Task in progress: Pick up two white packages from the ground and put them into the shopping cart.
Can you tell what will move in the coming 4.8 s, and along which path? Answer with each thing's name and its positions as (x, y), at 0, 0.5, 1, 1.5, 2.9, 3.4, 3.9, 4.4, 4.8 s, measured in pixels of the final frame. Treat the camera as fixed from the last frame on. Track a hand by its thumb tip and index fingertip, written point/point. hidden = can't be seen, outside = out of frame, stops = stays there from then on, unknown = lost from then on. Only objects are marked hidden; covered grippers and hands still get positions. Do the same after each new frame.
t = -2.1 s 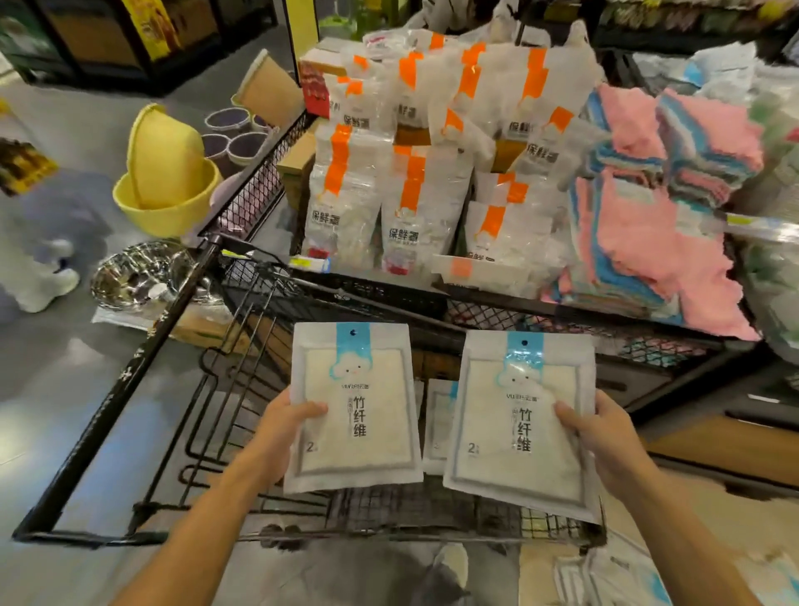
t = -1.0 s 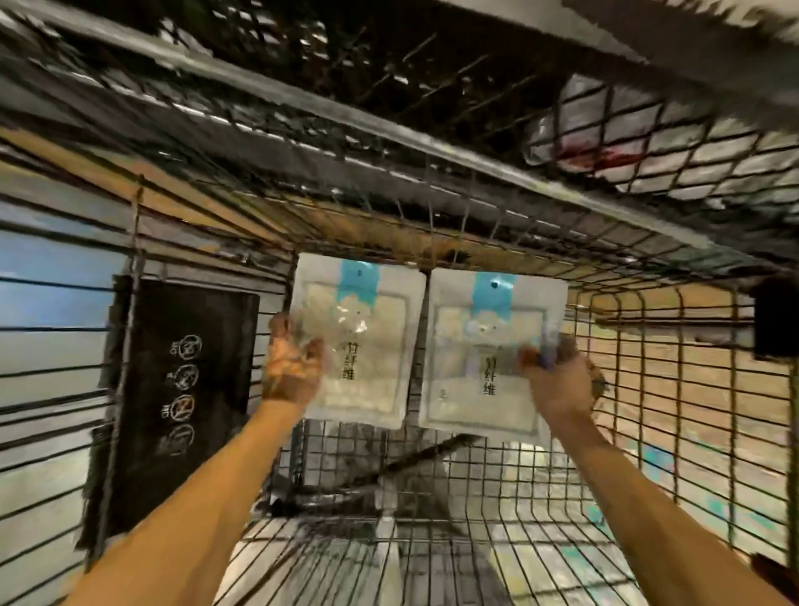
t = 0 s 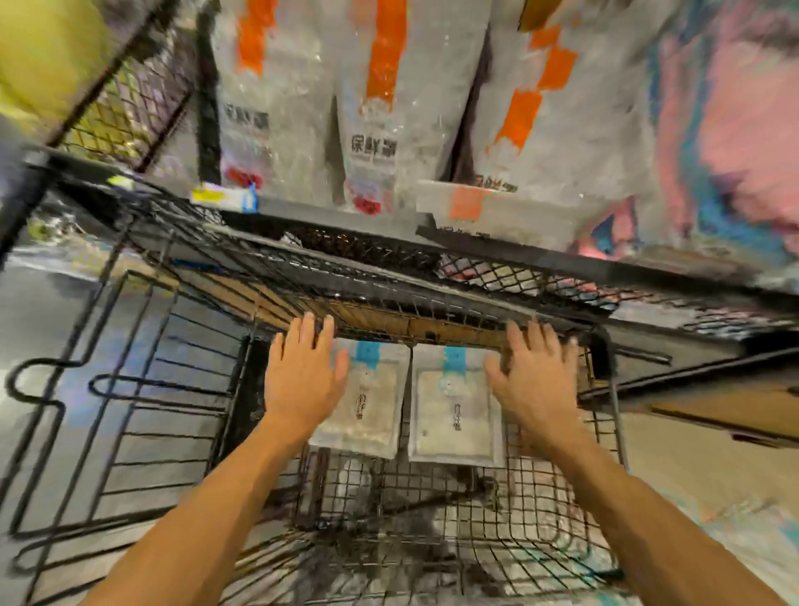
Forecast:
left hand: (339, 354)/(321, 327) (326, 269)/(299, 208) (659, 461)/(641, 330) outside outside outside outside outside outside
right hand: (489, 351)/(512, 319) (592, 309)/(642, 247) outside unknown

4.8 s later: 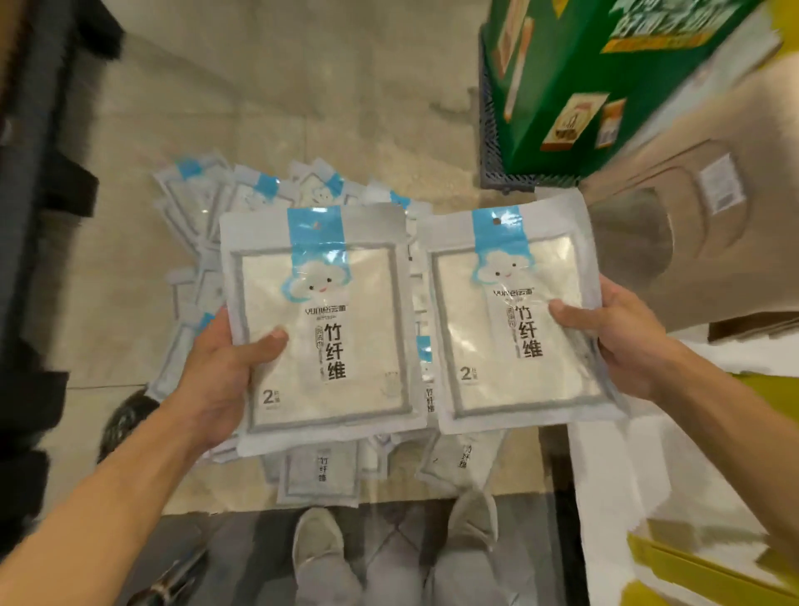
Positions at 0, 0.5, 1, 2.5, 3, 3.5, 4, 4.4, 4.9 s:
white cloth package with blue tab: (325, 327) hidden hidden hidden hidden outside outside outside outside
white cloth package with blue tab: (518, 315) hidden hidden hidden hidden outside outside outside outside

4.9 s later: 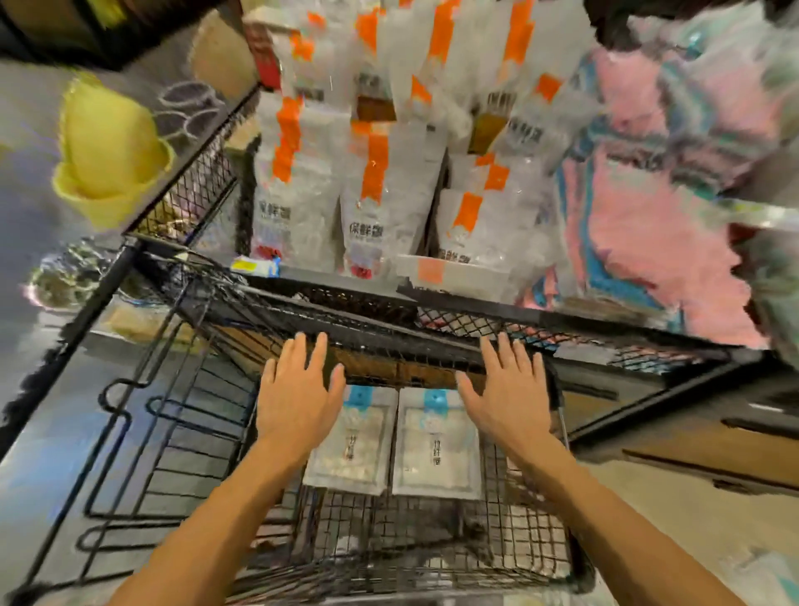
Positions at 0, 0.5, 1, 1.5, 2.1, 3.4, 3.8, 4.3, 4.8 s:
left hand: (337, 365)/(316, 332) (415, 319)/(402, 260) outside outside outside outside outside outside outside
right hand: (460, 369)/(487, 334) (581, 382)/(644, 338) outside unknown

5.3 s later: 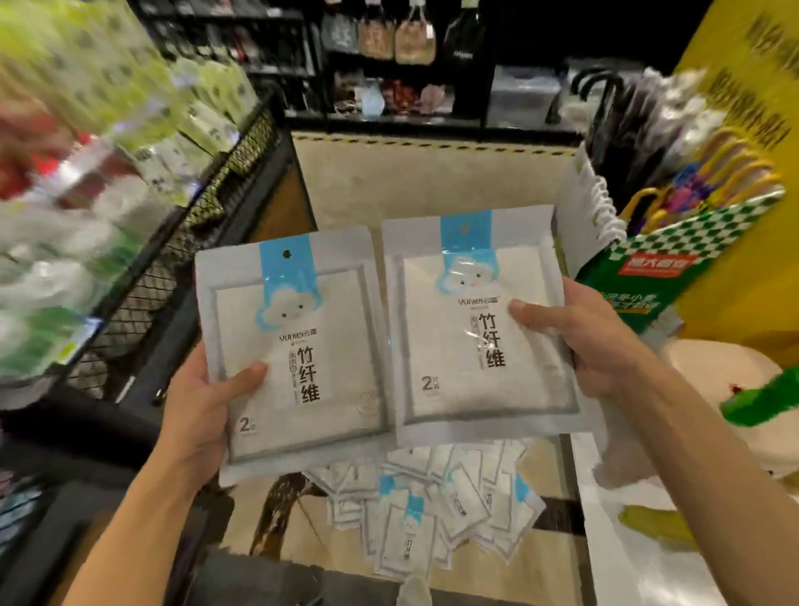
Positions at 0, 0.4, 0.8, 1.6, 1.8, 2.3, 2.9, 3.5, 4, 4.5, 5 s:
white cloth package with blue tab: (300, 355) outside hidden hidden hidden outside outside outside outside stops
white cloth package with blue tab: (484, 327) (354, 326) outside hidden outside outside outside outside outside stops
left hand: (264, 371)/(253, 331) outside unknown
right hand: (510, 312)/(505, 286) (386, 294)/(369, 255) outside/(48, 526) unknown

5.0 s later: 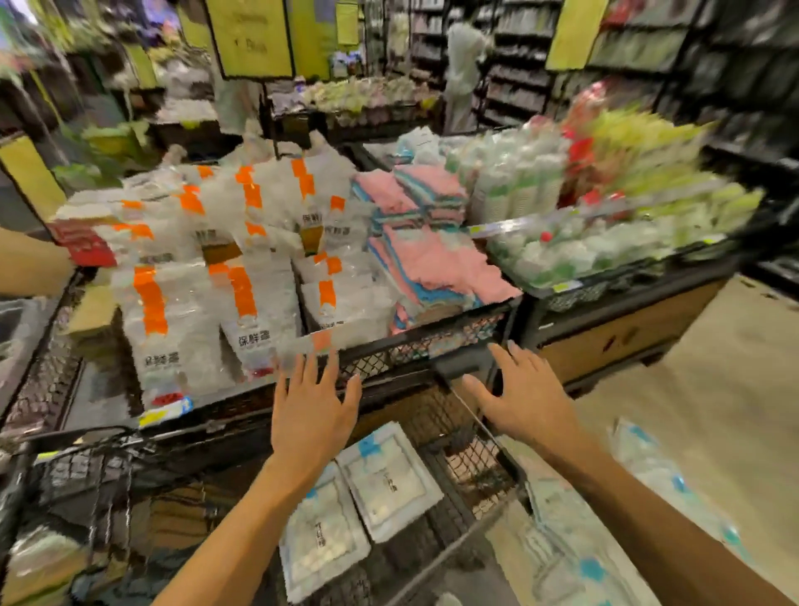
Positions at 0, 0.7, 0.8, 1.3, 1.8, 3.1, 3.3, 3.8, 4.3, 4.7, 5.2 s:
white cloth package with blue tab: hidden (645, 574) (645, 574) (645, 574) (645, 574) (640, 565) (633, 556) (665, 514) (701, 369) (667, 268) (599, 306)
white cloth package with blue tab: hidden outside outside outside outside outside outside (769, 605) outside outside (719, 292)
left hand: (355, 373)/(332, 341) (763, 479)/(722, 419) outside/(768, 437) outside (744, 489)/(730, 458) (626, 554)/(615, 541) (619, 546)/(621, 536) (645, 507)/(646, 498) (679, 369)/(669, 357) (655, 280)/(612, 267) (570, 329)/(505, 306)
right hand: (464, 372)/(492, 339) outside outside outside outside outside outside outside outside outside (750, 278)/(734, 254)

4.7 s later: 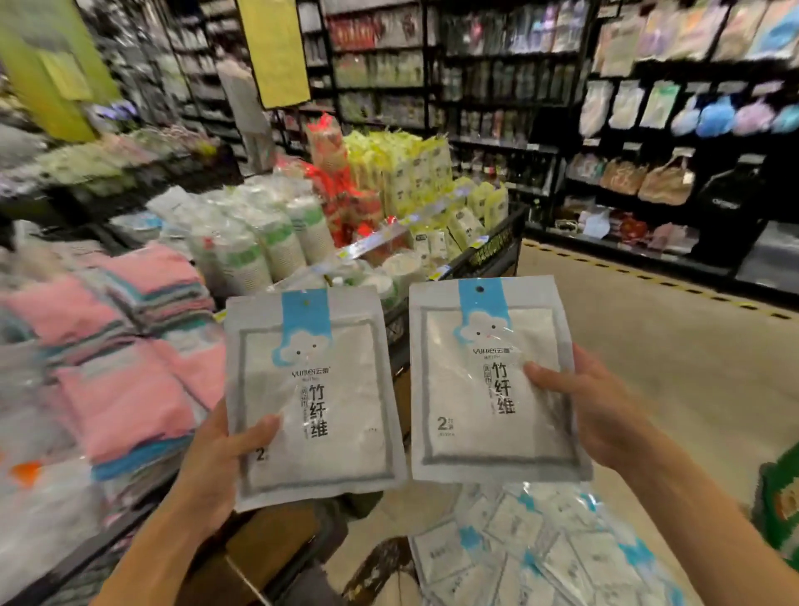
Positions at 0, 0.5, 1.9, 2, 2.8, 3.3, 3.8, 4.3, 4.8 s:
white cloth package with blue tab: (312, 396) outside outside outside outside outside outside stops
white cloth package with blue tab: (494, 380) (309, 487) outside outside outside outside outside stops
left hand: (293, 426)/(280, 391) outside outside outside outside outside outside outside outside
right hand: (524, 374)/(519, 350) (348, 436)/(334, 393) outside outside outside outside outside outside outside

